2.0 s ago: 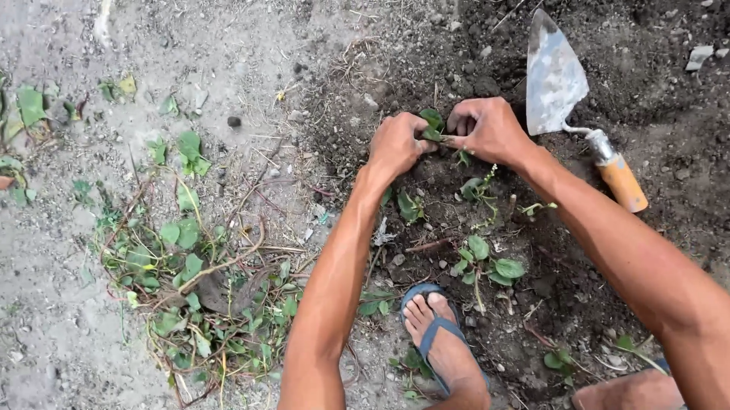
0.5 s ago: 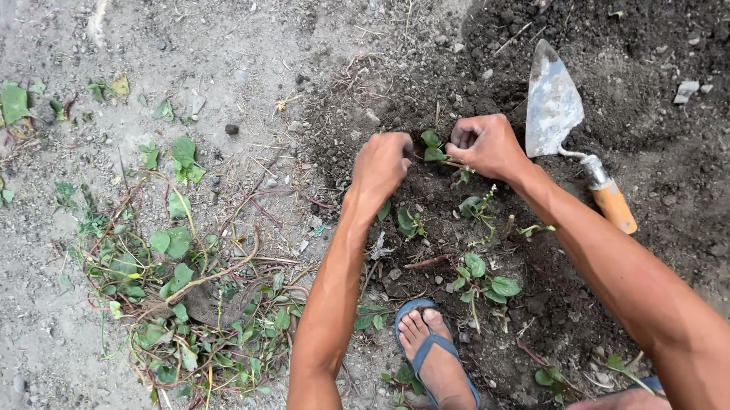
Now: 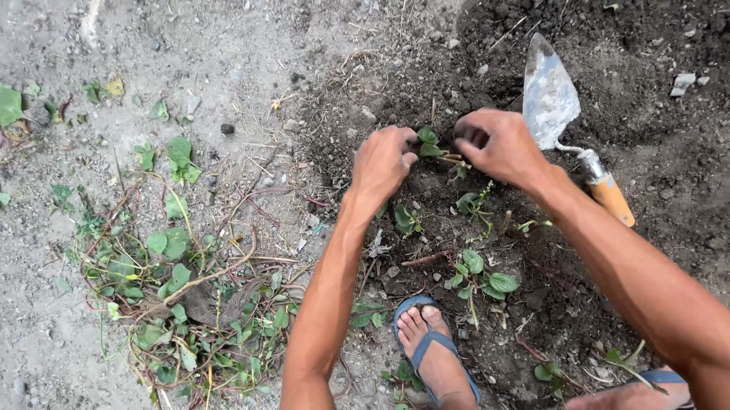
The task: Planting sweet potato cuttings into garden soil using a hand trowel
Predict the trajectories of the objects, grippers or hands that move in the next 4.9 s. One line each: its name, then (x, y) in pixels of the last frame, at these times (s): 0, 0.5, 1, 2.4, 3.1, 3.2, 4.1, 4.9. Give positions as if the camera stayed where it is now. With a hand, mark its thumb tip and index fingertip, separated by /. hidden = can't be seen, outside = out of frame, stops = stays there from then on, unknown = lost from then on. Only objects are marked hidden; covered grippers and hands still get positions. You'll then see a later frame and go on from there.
left hand: (414, 161)/(417, 145) (421, 195)/(410, 162) (417, 167)/(420, 134) (411, 173)/(409, 157) (420, 175)/(426, 162) (422, 176)/(426, 166) (415, 182)/(401, 143) (417, 174)/(419, 157)
right hand: (464, 147)/(457, 135) (473, 168)/(459, 120) (465, 156)/(453, 130) (459, 156)/(456, 146) (444, 166)/(441, 155) (442, 168)/(442, 158) (469, 168)/(443, 128) (461, 152)/(455, 145)

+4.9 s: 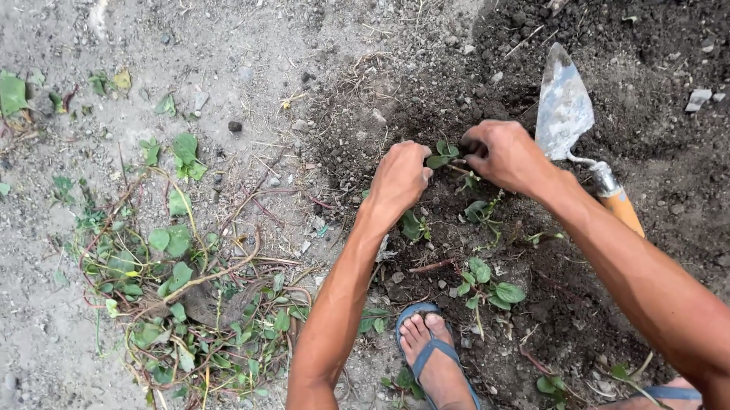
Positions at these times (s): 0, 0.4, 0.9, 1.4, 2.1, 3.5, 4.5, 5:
leafy cutting with white flower buds: (403, 383) (403, 383) (403, 383) (403, 383) (403, 383) (403, 384) (371, 299) (419, 312)
left hand: (427, 181)/(430, 164) (436, 177)/(436, 159) (437, 173)/(437, 166) (415, 208)/(411, 195) (350, 362)/(352, 353) (380, 384)/(385, 385) (362, 348)/(358, 342) (431, 376)/(416, 337)
right hand: (473, 161)/(466, 153) (458, 166)/(457, 161) (457, 166)/(457, 159) (460, 176)/(459, 176) (366, 358)/(359, 351) (389, 332)/(391, 321) (388, 352)/(387, 346) (437, 375)/(440, 364)

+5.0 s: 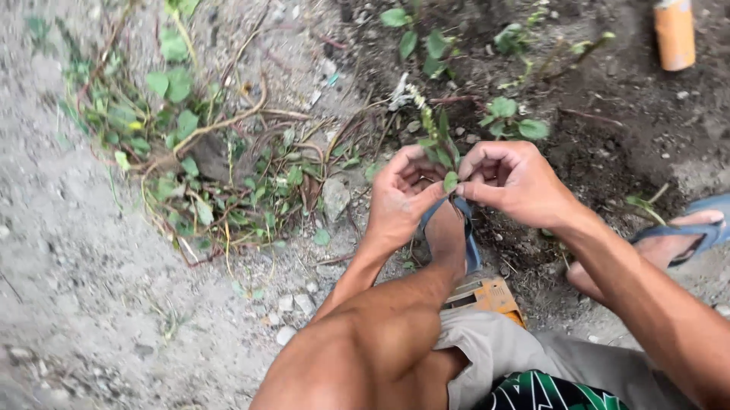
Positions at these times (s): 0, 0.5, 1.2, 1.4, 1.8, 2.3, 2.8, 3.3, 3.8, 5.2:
leafy cutting with white flower buds: (439, 146) (529, 137) outside outside outside outside outside outside outside outside
left hand: (454, 183)/(439, 151) (543, 191)/(537, 178) outside outside outside outside outside outside outside outside
right hand: (458, 189)/(461, 179) (530, 201)/(537, 193) outside outside outside outside outside outside outside outside

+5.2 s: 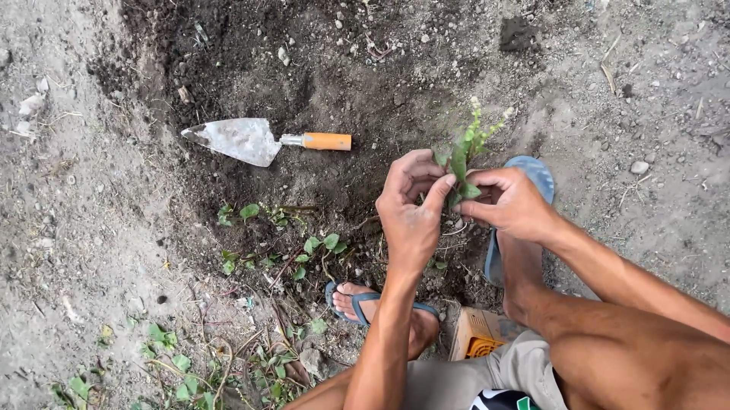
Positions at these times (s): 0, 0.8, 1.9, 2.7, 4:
leafy cutting with white flower buds: (465, 156) (457, 169) (473, 157) (432, 155) (344, 166)
left hand: (450, 177)/(431, 153) (427, 170)/(426, 160) (460, 172)/(446, 170) (432, 171)/(434, 166) (358, 171)/(358, 176)
right hand: (457, 209)/(459, 202) (447, 199)/(452, 200) (451, 201)/(452, 202) (445, 184)/(441, 181) (372, 170)/(356, 168)

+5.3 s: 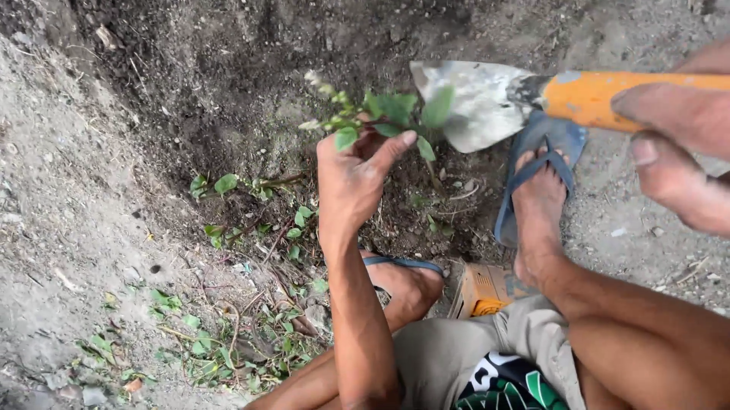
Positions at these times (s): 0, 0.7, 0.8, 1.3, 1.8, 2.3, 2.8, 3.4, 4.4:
hand trowel with orange handle: (542, 100) (586, 124) (586, 128) (549, 173) (551, 181) (560, 188) (546, 186) (538, 198) (553, 188)
leafy cutting with white flower buds: (382, 114) (420, 120) (410, 124) (410, 121) (402, 104) (405, 105) (400, 99) (404, 100) (400, 78)
left hand: (412, 137)/(407, 127) (435, 145)/(430, 157) (434, 138)/(427, 135) (421, 140)/(425, 131) (412, 122)/(418, 125) (417, 122)/(417, 123) (411, 113)/(416, 106) (418, 118)/(416, 107) (417, 98)/(413, 82)
right hand: (646, 150)/(628, 89) (525, 141)/(527, 126) (539, 146)/(534, 119) (520, 194)/(523, 165) (506, 195)/(508, 161) (533, 194)/(526, 159) (520, 198)/(513, 169) (508, 206)/(503, 176) (509, 204)/(503, 177)

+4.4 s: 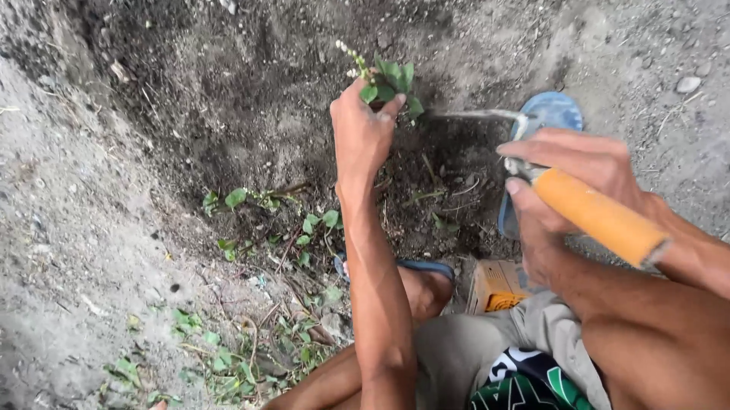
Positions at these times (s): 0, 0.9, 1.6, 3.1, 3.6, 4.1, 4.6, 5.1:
hand trowel with orange handle: (532, 166) (526, 174) (508, 182) (512, 199) (512, 204) (513, 198) (501, 194) (511, 198)
leafy cutting with white flower buds: (386, 82) (389, 117) (388, 115) (383, 106) (389, 108) (397, 108) (401, 113) (404, 114)
left hand: (403, 99)/(398, 84) (411, 129)/(408, 120) (409, 127)/(405, 120) (400, 120)/(405, 122) (407, 119)/(408, 118) (412, 127)/(411, 118) (420, 131)/(413, 119) (419, 127)/(417, 118)
right hand: (498, 190)/(490, 165) (508, 184)/(499, 161) (493, 194)/(486, 172) (499, 209)/(489, 184) (500, 214)/(491, 193) (496, 212)/(485, 188) (489, 209)/(480, 188) (496, 207)/(490, 185)

